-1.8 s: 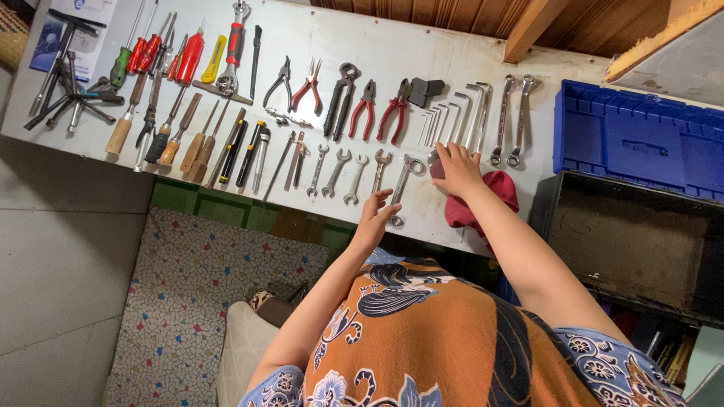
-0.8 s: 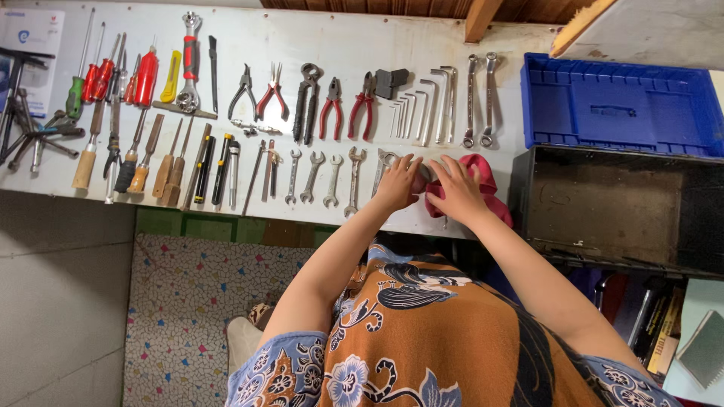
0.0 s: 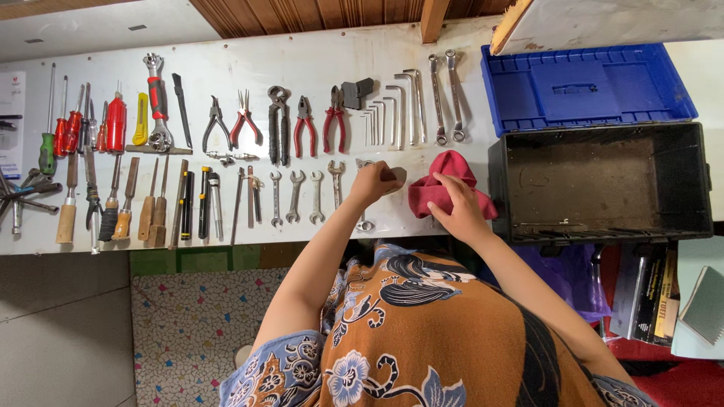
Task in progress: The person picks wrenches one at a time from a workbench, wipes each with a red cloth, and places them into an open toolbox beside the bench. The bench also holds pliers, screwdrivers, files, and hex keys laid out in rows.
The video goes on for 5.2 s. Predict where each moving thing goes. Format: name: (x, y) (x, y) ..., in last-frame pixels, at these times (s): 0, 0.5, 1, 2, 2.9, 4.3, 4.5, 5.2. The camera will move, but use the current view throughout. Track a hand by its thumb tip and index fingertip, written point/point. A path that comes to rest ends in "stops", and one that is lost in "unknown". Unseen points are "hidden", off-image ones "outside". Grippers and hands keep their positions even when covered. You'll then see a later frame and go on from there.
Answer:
round maroon sanding discs: (395, 177) (431, 186) (543, 166) (611, 213) (645, 211) stops
silver ring wrench: (362, 194) (362, 194) (362, 194) (362, 194) (362, 194) (381, 189) (392, 183) (519, 193)
left hand: (401, 185)/(388, 176) (423, 177)/(422, 181) (464, 193)/(461, 185) (493, 208)/(483, 167) (452, 198)/(442, 167) (389, 203)/(387, 189) (396, 187)/(397, 180) (505, 200)/(505, 197)
right hand: (429, 206)/(435, 174) (430, 196)/(432, 177) (545, 176)/(549, 161) (620, 205)/(618, 202) (518, 186)/(515, 173) (404, 227)/(407, 212) (414, 225)/(410, 219) (509, 216)/(522, 198)

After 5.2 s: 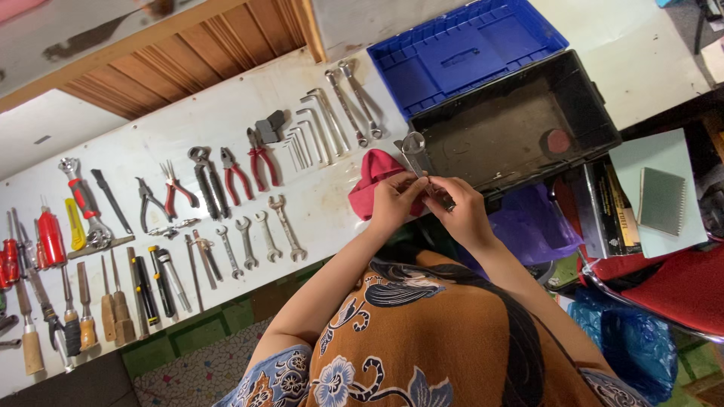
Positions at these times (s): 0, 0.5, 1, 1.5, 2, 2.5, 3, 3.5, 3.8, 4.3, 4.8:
silver ring wrench: (423, 174) (515, 135) (534, 118) (537, 120) (539, 110) (554, 121) stops
large open-end wrench: (287, 228) (287, 228) (287, 228) (287, 228) (287, 228) (287, 228) (287, 228) (292, 234) (303, 231) (326, 218) (389, 191)
left hand: (423, 182)/(424, 179) (483, 167)/(477, 148) (469, 170)/(462, 152) (463, 171)/(454, 155) (459, 171)/(450, 155) (382, 188)/(375, 171) (302, 230)/(286, 215) (306, 229)/(287, 214) (308, 224)/(304, 211) (333, 212)/(331, 197) (387, 197)/(390, 181)
right hand: (425, 197)/(429, 177) (514, 155)/(515, 141) (534, 133)/(535, 124) (540, 131)/(539, 128) (531, 124)/(536, 118) (418, 167)/(415, 150) (350, 221)/(342, 208) (344, 232)/(336, 220) (352, 232)/(346, 219) (351, 233)/(346, 216) (396, 211)/(400, 192)

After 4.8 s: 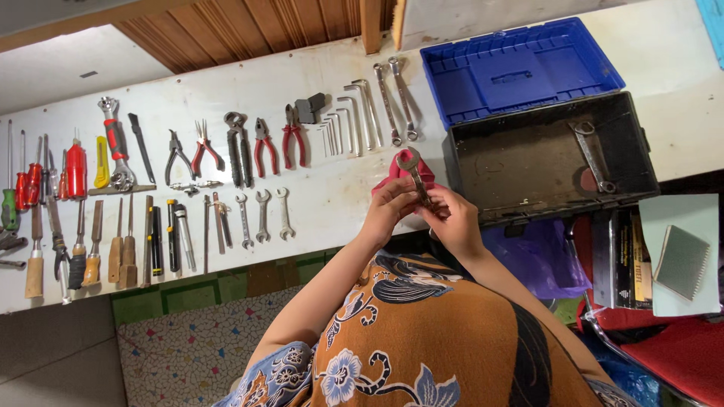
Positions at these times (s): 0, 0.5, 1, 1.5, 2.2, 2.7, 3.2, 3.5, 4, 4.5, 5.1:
large open-end wrench: (420, 187) (455, 186) (382, 192) (358, 203) (365, 224) (366, 205) (374, 229) (375, 227) (379, 207) (372, 241) (348, 189)
red cloth: (405, 177) (405, 177) (405, 183) (396, 188) (389, 195) (392, 193) (386, 199) (390, 190) (414, 182) (408, 215) (404, 198)
left hand: (411, 195)/(417, 181) (446, 184)/(448, 172) (372, 181)/(377, 171) (359, 199)/(361, 179) (373, 201)/(390, 196) (366, 201)/(378, 189) (374, 201)/(392, 214) (376, 199)/(398, 216) (379, 206)/(391, 215) (370, 236)/(373, 246) (351, 191)/(363, 189)
right hand: (419, 210)/(426, 192) (459, 201)/(462, 188) (403, 200)/(398, 164) (402, 199)/(400, 172) (375, 226)/(383, 182) (393, 212)/(404, 176) (391, 211)/(384, 180) (382, 205)/(387, 179) (434, 166)/(413, 155) (400, 231)/(398, 205) (404, 197)/(405, 174)

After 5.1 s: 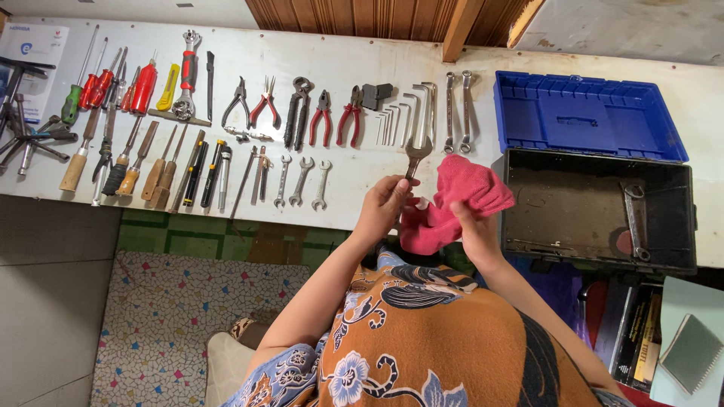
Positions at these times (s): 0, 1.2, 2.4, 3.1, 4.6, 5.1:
large open-end wrench: (409, 176) (429, 192) (435, 191) (427, 175) (403, 183) (415, 191)
red cloth: (458, 201) (436, 210) (435, 214) (453, 215) (434, 216) (457, 208)
left hand: (406, 180)/(415, 182) (425, 178)/(424, 173) (434, 182)/(433, 173) (386, 160)/(392, 154) (412, 185)/(420, 187) (423, 197)/(431, 193)
right hand: (457, 201)/(461, 181) (421, 231)/(431, 201) (419, 224)/(419, 195) (463, 190)/(454, 194) (422, 217)/(423, 193) (450, 196)/(445, 181)

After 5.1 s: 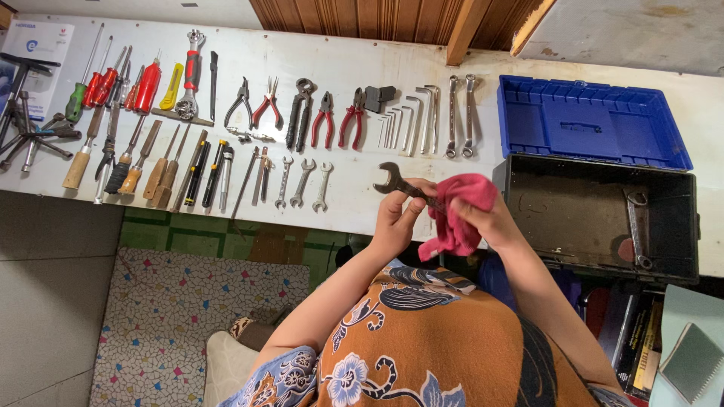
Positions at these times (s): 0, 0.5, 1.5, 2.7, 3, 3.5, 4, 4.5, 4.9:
large open-end wrench: (416, 192) (400, 187) (445, 208) (438, 184) (436, 190) (441, 193) (421, 195) (447, 176) (443, 181)
red cloth: (458, 209) (456, 202) (477, 184) (455, 196) (449, 210) (451, 216) (447, 223) (519, 170) (524, 166)
left hand: (424, 198)/(432, 195) (397, 183)/(410, 188) (439, 215)/(440, 216) (426, 200)/(418, 201) (435, 190)/(432, 182) (433, 191)/(431, 184) (396, 168)/(393, 164) (398, 183)/(400, 184) (396, 191)/(397, 190)
right hand: (450, 198)/(446, 182) (459, 191)/(451, 183) (464, 181)/(472, 159) (441, 195)/(446, 178) (429, 213)/(432, 185) (434, 218)/(430, 193) (428, 225)/(425, 207) (510, 149)/(528, 140) (493, 158)/(524, 146)

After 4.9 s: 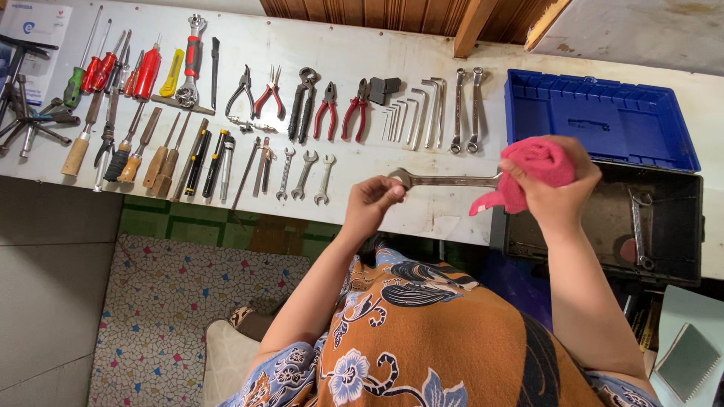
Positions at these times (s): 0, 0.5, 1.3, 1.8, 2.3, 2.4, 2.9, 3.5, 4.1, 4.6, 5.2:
large open-end wrench: (450, 181) (416, 190) (413, 184) (420, 177) (396, 182) (395, 176) (424, 213) (456, 208) (435, 207) (418, 206) (427, 207)
red cloth: (534, 168) (466, 191) (434, 219) (450, 217) (482, 189) (500, 174) (448, 202) (519, 177) (434, 209) (464, 208) (472, 209)
left hand: (401, 189)/(402, 189) (391, 166)/(389, 164) (390, 153)/(389, 149) (421, 177)/(428, 172) (393, 170)/(403, 170) (396, 173)/(409, 173) (432, 225)/(440, 215) (441, 218)/(440, 220) (445, 251)/(421, 148) (409, 221)/(389, 144) (417, 197)/(414, 151)
right hand: (503, 160)/(535, 148) (455, 210)/(467, 158) (420, 225)/(423, 196) (437, 219)/(441, 195) (479, 188)/(491, 157) (499, 192)/(524, 141) (429, 220)/(442, 175) (523, 166)/(511, 159) (420, 238)/(419, 202) (455, 208)/(457, 183) (446, 203)/(467, 190)

